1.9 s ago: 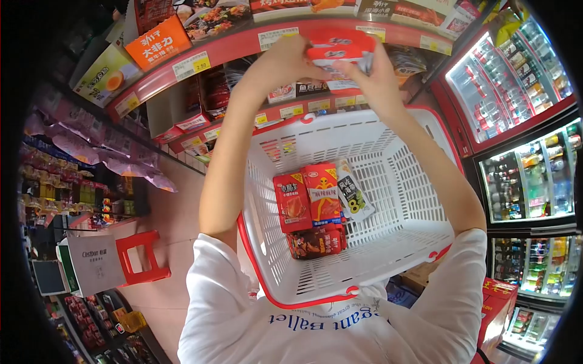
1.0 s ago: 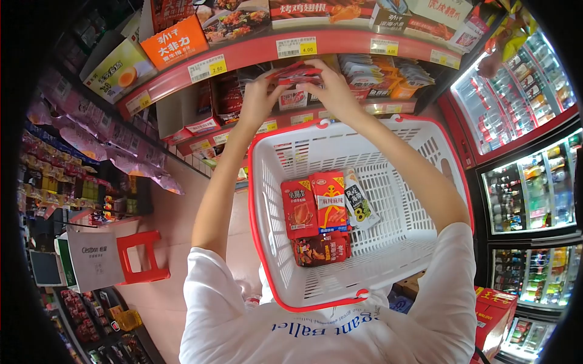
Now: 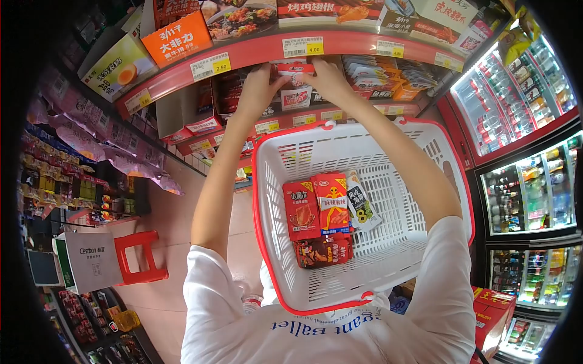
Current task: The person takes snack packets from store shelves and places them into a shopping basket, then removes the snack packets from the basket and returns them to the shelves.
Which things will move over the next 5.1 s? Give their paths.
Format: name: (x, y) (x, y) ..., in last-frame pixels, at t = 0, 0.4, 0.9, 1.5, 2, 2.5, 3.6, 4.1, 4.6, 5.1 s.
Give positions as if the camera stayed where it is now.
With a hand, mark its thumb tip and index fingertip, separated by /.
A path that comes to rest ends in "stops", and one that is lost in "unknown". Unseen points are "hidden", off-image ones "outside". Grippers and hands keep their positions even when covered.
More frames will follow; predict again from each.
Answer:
stack of white, black and green snack packets: (361, 202) (361, 202) (361, 202) (361, 202) (361, 202) (361, 206) (402, 175) (360, 118) (352, 101) (298, 91)
left hand: (288, 74)/(275, 64) (284, 66)/(274, 58) (298, 76)/(291, 54) (320, 108)/(328, 92) (377, 189)/(377, 189) (345, 188)/(345, 187) (400, 162)/(384, 158) (368, 84)/(354, 84) (254, 74)/(255, 58) (254, 75)/(255, 66)
right hand: (294, 77)/(308, 71) (301, 77)/(305, 59) (309, 82)/(305, 58) (374, 135)/(373, 127) (358, 197)/(359, 179) (354, 204)/(360, 189) (399, 168)/(380, 147) (370, 109)/(360, 93) (349, 109)/(353, 84) (308, 104)/(296, 81)

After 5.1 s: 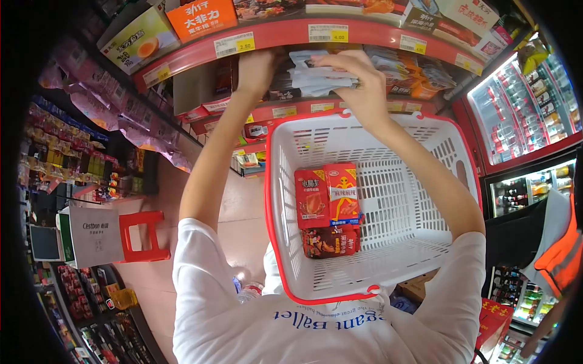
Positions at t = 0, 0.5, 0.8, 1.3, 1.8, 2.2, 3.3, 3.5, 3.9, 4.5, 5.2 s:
stack of white, black and green snack packets: (321, 74) (290, 71) (283, 67) (285, 63) (279, 61) (277, 62) (287, 61) (288, 61) (286, 60) stops
left hand: (276, 59)/(277, 50) (271, 66)/(269, 66) (260, 61)/(258, 64) (264, 53)/(262, 58) (252, 48)/(261, 50) (248, 47)/(254, 46) (274, 51)/(266, 43) (277, 50)/(271, 43) (269, 54)/(267, 49) (282, 62)/(278, 47) (359, 194)/(357, 173)
right hand: (329, 88)/(320, 65) (316, 77)/(292, 56) (312, 74)/(284, 55) (300, 71)/(285, 51) (283, 49)/(288, 37) (283, 47)/(287, 36) (295, 49)/(295, 36) (295, 52)/(289, 42) (292, 45)/(281, 34) (312, 52)/(308, 43) (357, 191)/(360, 180)

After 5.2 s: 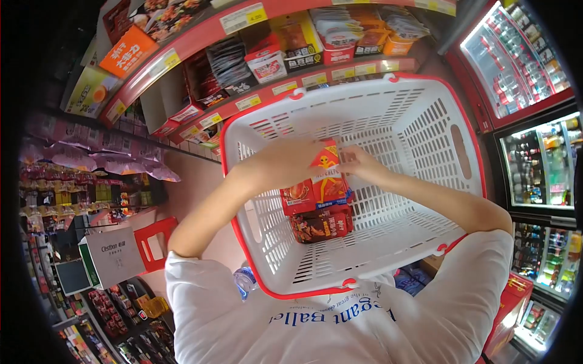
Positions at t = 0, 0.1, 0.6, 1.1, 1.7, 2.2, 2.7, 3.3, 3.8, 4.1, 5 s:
stack of red and yellow snack packets with blue edge: (328, 173) (328, 173) (324, 175) (319, 171) (324, 150) (312, 138) (172, 130) (168, 99) (174, 93) (177, 89) (176, 89)
left hand: (324, 176)/(323, 152) (313, 174)/(310, 150) (306, 184)/(307, 168) (311, 176)/(291, 169) (320, 166)/(299, 126) (263, 150)/(253, 116) (173, 131)/(158, 131) (173, 107)/(161, 102) (162, 94)/(150, 90) (178, 94)/(172, 87) (290, 189)/(293, 171)
right hand: (336, 170)/(341, 155) (338, 169)/(345, 156) (332, 183)/(336, 170) (329, 182)/(331, 163) (329, 170)/(323, 147) (285, 148)/(276, 113) (186, 118)/(154, 122) (193, 111)/(177, 91) (190, 101)/(181, 86) (193, 84)/(187, 79) (301, 170)/(299, 154)

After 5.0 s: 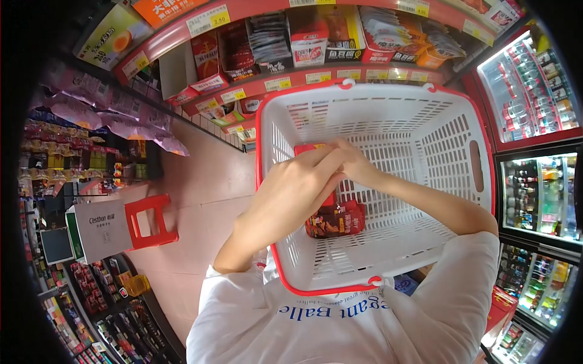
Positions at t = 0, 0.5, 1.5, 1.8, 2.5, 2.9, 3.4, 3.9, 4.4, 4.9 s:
stack of red snack packets with black label: (316, 174) (316, 181) (317, 181) (317, 180) (316, 168) (217, 154) (167, 99) (171, 79) (169, 79) (168, 75)
left hand: (337, 178)/(343, 160) (328, 163)/(338, 148) (327, 160)/(331, 147) (327, 159)/(331, 146) (306, 176)/(286, 125) (212, 158)/(194, 143) (164, 98)/(155, 91) (166, 86)/(161, 70) (162, 84)/(154, 75) (171, 76)/(154, 76)
right hand: (327, 161)/(326, 145) (316, 171)/(319, 155) (319, 166)/(319, 149) (315, 168)/(313, 149) (327, 168)/(320, 147) (238, 187)/(241, 193) (191, 102)/(169, 89) (197, 96)/(180, 63) (190, 105)/(178, 62) (193, 102)/(183, 65)

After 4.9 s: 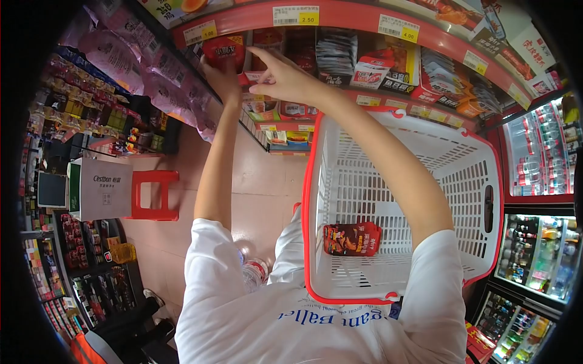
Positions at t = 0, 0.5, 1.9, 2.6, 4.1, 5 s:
left hand: (227, 57)/(209, 51) (241, 61)/(207, 57) outside (405, 321)/(423, 303) (410, 245)/(406, 222) (411, 248)/(406, 224)
right hand: (252, 91)/(250, 50) (253, 86)/(250, 51) (367, 197)/(365, 188) (360, 253)/(358, 232) (395, 251)/(388, 233) (381, 256)/(378, 237)

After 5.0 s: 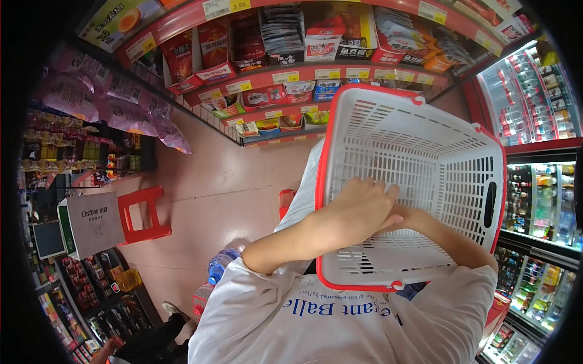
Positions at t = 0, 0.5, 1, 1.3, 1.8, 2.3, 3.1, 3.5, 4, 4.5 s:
stack of dark red fish snack packets: hidden (400, 194) (417, 187) (415, 159) (429, 121) (335, 106) (249, 39) (241, 46) (225, 34) (247, 36)
left hand: (397, 218)/(388, 193) (407, 214)/(403, 161) (412, 208)/(400, 167) (421, 186)/(398, 141) (421, 172)/(391, 116) (308, 110)/(296, 80) (243, 39)/(235, 24) (244, 40)/(235, 19) (235, 35)/(239, 21) (236, 25)/(234, 22)
right hand: (371, 229)/(364, 211) (404, 216)/(386, 192) (431, 187)/(422, 144) (433, 132)/(425, 109) (425, 155)/(426, 95) (318, 127)/(310, 62) (256, 45)/(241, 21) (253, 39)/(228, 25) (231, 31)/(225, 12) (233, 20)/(240, 4)

